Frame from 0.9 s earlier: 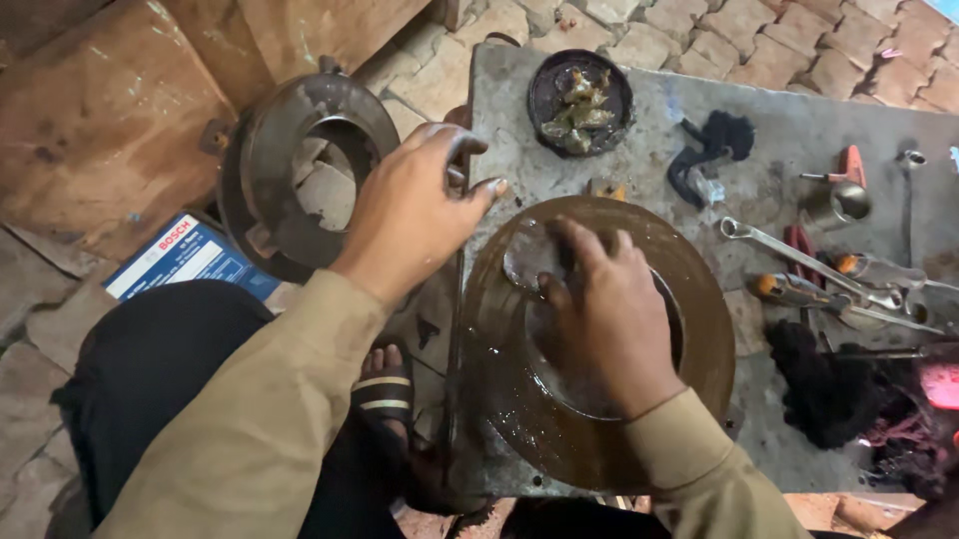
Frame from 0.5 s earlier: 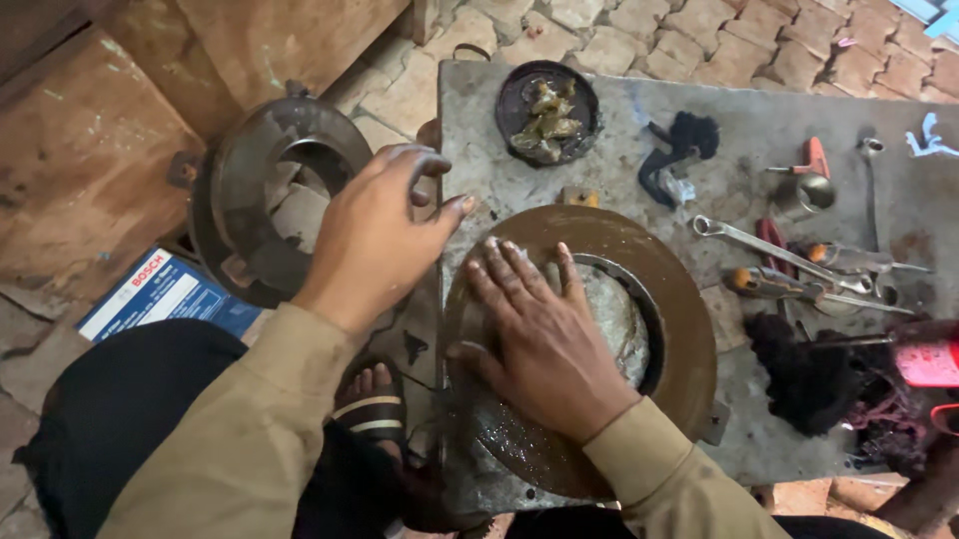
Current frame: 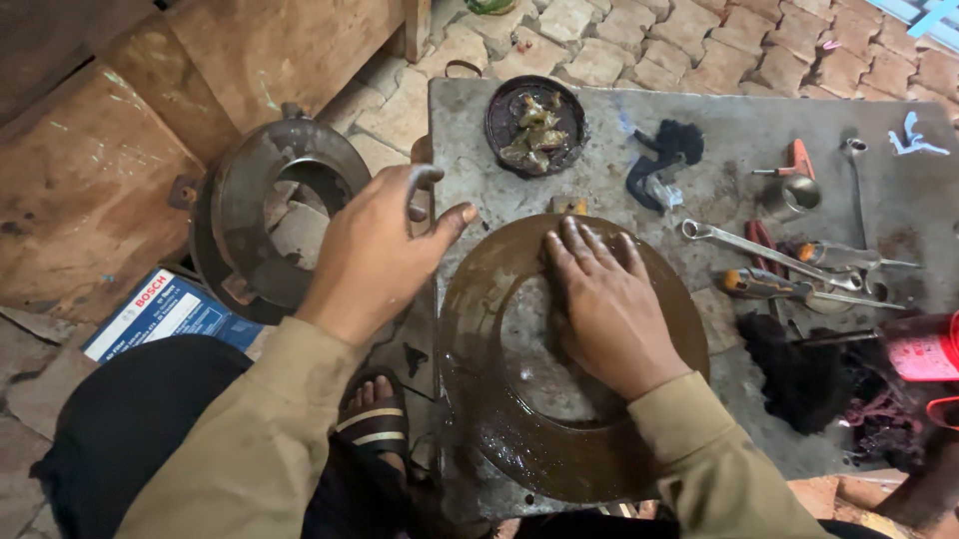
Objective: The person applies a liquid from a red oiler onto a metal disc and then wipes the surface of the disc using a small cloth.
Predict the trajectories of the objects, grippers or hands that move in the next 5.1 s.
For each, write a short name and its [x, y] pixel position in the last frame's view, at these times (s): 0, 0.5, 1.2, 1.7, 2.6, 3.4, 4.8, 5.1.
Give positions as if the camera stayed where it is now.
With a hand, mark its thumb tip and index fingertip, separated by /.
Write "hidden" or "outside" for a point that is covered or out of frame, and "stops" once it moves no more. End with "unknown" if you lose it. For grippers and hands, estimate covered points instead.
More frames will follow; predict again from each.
small dark cloth piece: [513, 265] [532, 263] [564, 242] [447, 359] [498, 328] [569, 237] [459, 314] [465, 304]
left hand: [467, 211]/[433, 174] [469, 211]/[439, 175] [469, 211]/[438, 177] [471, 213]/[442, 179] [472, 214]/[444, 183] [470, 220]/[444, 192] [484, 240]/[461, 210] [482, 241]/[458, 213]
right hand: [556, 312]/[551, 232] [500, 357]/[476, 295] [572, 281]/[567, 234] [475, 414]/[440, 368] [496, 382]/[484, 334] [576, 273]/[563, 233] [477, 385]/[448, 336] [473, 376]/[449, 320]

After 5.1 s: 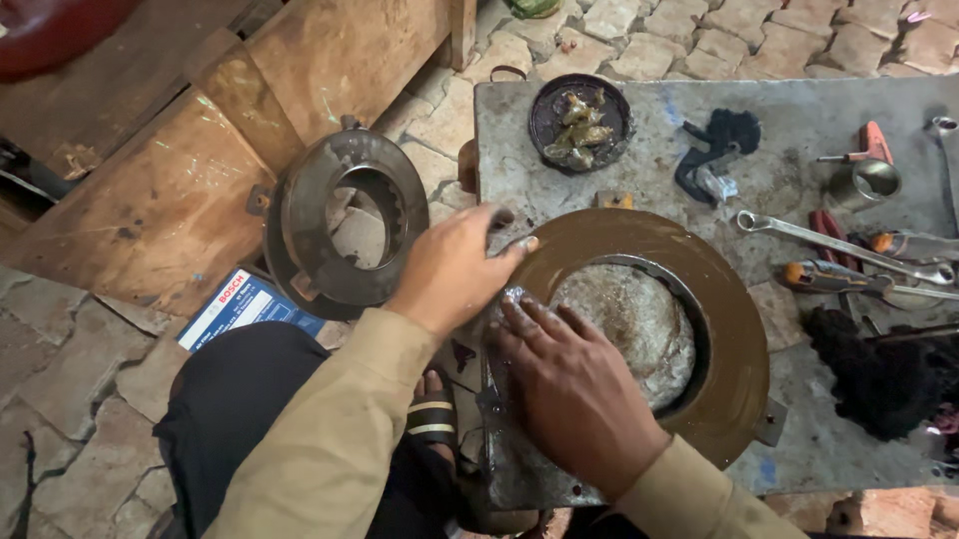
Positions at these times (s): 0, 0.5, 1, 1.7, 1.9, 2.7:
small dark cloth piece: [512, 305] [565, 249] [604, 247] [665, 251] [682, 261] [703, 287]
left hand: [528, 243]/[505, 217] [518, 250]/[492, 229] [521, 250]/[494, 222] [549, 252]/[513, 204] [555, 252]/[521, 219] [562, 257]/[524, 216]
right hand: [521, 376]/[497, 321] [560, 316]/[544, 266] [622, 285]/[603, 241] [681, 298]/[671, 249] [694, 304]/[686, 258] [710, 329]/[706, 281]

